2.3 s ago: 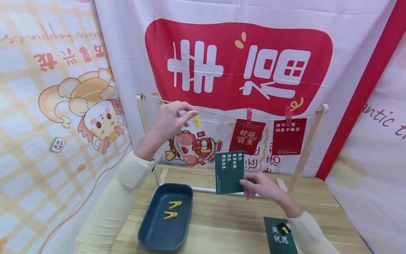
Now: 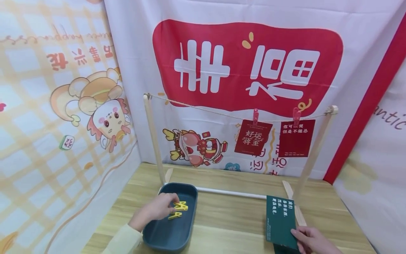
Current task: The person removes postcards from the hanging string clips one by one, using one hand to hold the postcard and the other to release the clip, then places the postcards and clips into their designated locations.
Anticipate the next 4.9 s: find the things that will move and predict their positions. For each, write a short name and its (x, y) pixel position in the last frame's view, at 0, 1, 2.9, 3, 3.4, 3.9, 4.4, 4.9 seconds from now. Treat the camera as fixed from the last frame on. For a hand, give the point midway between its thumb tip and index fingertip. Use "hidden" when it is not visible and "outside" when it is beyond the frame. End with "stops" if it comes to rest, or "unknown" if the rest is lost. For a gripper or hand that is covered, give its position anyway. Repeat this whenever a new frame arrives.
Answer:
green postcard with vertical white text: (281, 220) (287, 238) stops
yellow clothespin: (181, 206) (179, 218) (175, 225) stops
left hand: (175, 207) (173, 218) (182, 198) (184, 197) (200, 172) (221, 151) (243, 121) (254, 113)
right hand: (287, 234) (297, 249) (284, 219) unknown

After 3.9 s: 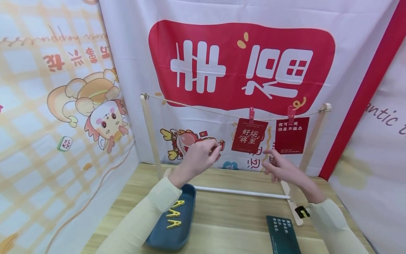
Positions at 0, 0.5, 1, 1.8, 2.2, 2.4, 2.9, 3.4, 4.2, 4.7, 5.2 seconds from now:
red postcard with four large characters: (249, 135) (249, 135) (249, 135) (249, 138) (248, 139) (248, 139) (249, 137) (247, 141) (253, 166) (257, 175) (264, 186)
red clothespin: (251, 115) (251, 115) (251, 115) (252, 113) (253, 113) (253, 113) (254, 114) (256, 117) (247, 107) (236, 113) (218, 131)
left hand: (218, 150) (239, 120) (250, 112) (254, 115) (254, 115) (255, 115) (257, 112) (259, 110) (248, 109) (230, 114) (211, 136)
right hand: (258, 159) (254, 149) (252, 145) (249, 145) (248, 146) (249, 146) (251, 146) (250, 148) (260, 176) (263, 185) (268, 197)

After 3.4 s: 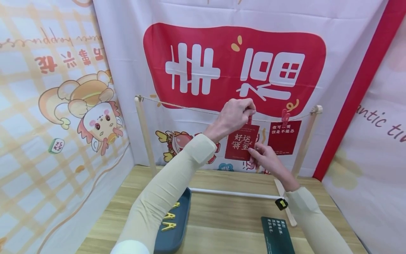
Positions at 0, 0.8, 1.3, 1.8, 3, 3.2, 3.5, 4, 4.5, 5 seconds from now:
red postcard with four large characters: (242, 143) (247, 167) (251, 177) (258, 187) (278, 229) (278, 230) (278, 230) (278, 232) (277, 233) (276, 235)
red clothespin: (249, 119) (240, 109) (229, 115) (211, 133) (177, 208) (174, 220) (171, 228) (169, 239) (167, 235) (168, 229)
left hand: (252, 112) (241, 111) (223, 116) (205, 137) (171, 209) (169, 220) (166, 228) (163, 239) (159, 236) (159, 231)
right hand: (245, 149) (254, 177) (257, 186) (263, 198) (285, 238) unknown

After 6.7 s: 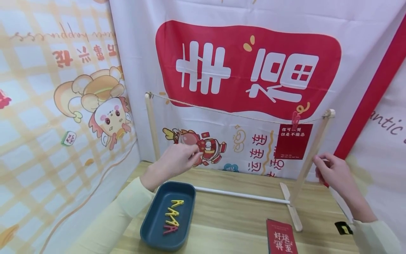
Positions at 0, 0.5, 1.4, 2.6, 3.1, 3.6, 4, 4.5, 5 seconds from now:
red postcard with two lines of text: (294, 142) (294, 142) (294, 142) (292, 143) (292, 143) (292, 144) (292, 153) (297, 165) (294, 182)
red clothespin: (296, 121) (296, 121) (296, 121) (298, 112) (296, 115) (296, 114) (291, 105) (273, 103) (258, 126)
left hand: (197, 158) (225, 133) (278, 115) (299, 117) (298, 112) (298, 105) (291, 96) (275, 101) (250, 123)
right hand: (309, 160) (303, 147) (298, 150) (295, 151) (296, 150) (297, 151) (298, 161) (302, 176) (298, 192)

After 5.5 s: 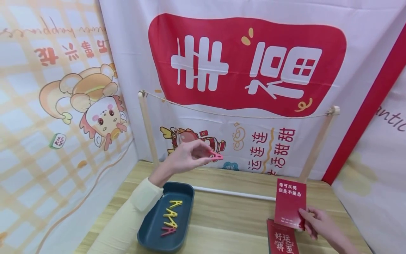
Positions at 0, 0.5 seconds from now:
red postcard with two lines of text: (291, 204) (288, 227)
red clothespin: (215, 156) (189, 187)
left hand: (209, 157) (186, 184)
right hand: (295, 213) (293, 233)

